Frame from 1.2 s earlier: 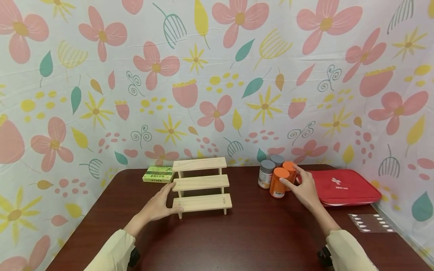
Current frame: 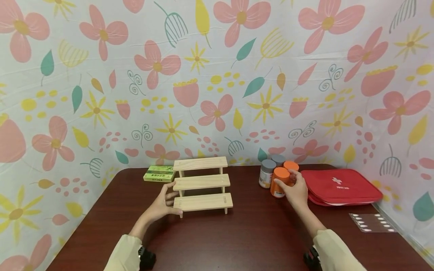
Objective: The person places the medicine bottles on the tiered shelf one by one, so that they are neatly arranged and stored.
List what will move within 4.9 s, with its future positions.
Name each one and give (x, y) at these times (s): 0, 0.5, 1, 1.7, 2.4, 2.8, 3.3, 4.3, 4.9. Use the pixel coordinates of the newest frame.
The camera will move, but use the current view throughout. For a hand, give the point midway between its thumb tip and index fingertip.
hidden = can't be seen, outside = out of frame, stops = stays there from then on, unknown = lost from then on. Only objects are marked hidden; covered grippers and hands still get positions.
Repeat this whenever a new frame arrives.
orange medicine bottle: (279, 183) (279, 183) (279, 183) (281, 180) (272, 163) (267, 147) (254, 137) (208, 133) (197, 148)
right hand: (290, 174) (290, 174) (292, 174) (292, 169) (283, 152) (277, 136) (263, 125) (216, 121) (204, 135)

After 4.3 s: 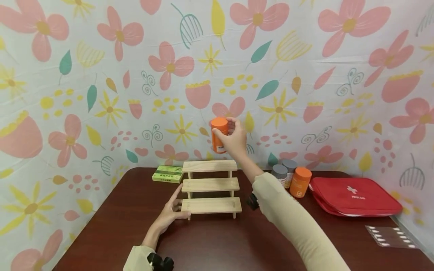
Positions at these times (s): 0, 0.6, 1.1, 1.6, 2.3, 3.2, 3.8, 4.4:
orange medicine bottle: (219, 135) (207, 150) (199, 154) stops
right hand: (228, 124) (215, 138) (207, 143) (207, 145) (219, 152) (254, 161) (275, 163) (288, 163)

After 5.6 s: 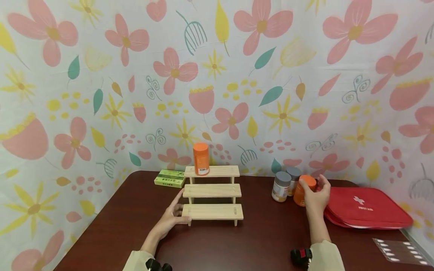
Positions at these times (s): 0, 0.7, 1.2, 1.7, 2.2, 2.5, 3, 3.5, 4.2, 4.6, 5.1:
orange medicine bottle: (304, 190) (304, 190) (304, 190) (304, 190) (306, 189) (307, 188) (312, 185) (312, 180) (301, 175) (283, 174) (254, 161)
right hand: (319, 175) (317, 180) (316, 182) (316, 181) (320, 179) (320, 178) (325, 176) (324, 169) (312, 163) (295, 161) (263, 151)

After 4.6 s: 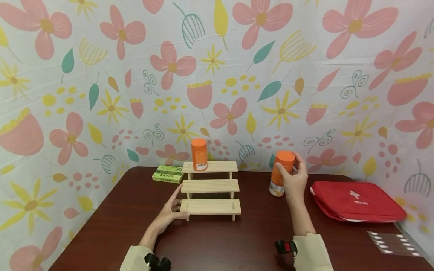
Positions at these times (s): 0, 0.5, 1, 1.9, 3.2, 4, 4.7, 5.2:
orange medicine bottle: (281, 169) (253, 156) (232, 151) (219, 154) stops
right hand: (293, 156) (261, 146) (241, 139) (227, 143) (243, 149) (266, 155) (294, 156) (296, 164)

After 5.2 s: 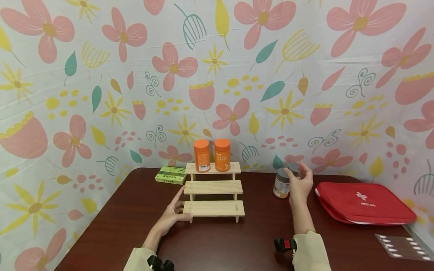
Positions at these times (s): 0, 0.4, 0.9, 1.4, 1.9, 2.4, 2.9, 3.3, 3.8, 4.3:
gray-capped medicine bottle: (282, 183) (282, 183) (282, 183) (282, 182) (283, 182) (283, 182) (281, 182) (280, 180) (278, 178) (276, 173)
right hand: (301, 165) (298, 169) (294, 172) (292, 174) (293, 176) (292, 175) (292, 174) (290, 172) (287, 169) (287, 165)

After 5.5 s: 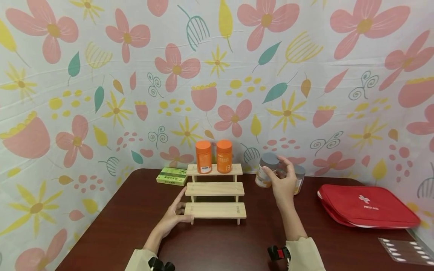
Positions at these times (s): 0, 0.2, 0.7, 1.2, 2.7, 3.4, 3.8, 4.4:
gray-capped medicine bottle: (267, 170) (262, 170) (255, 172) (235, 175) (204, 178) stops
right hand: (278, 161) (274, 161) (266, 163) (245, 166) (211, 168) stops

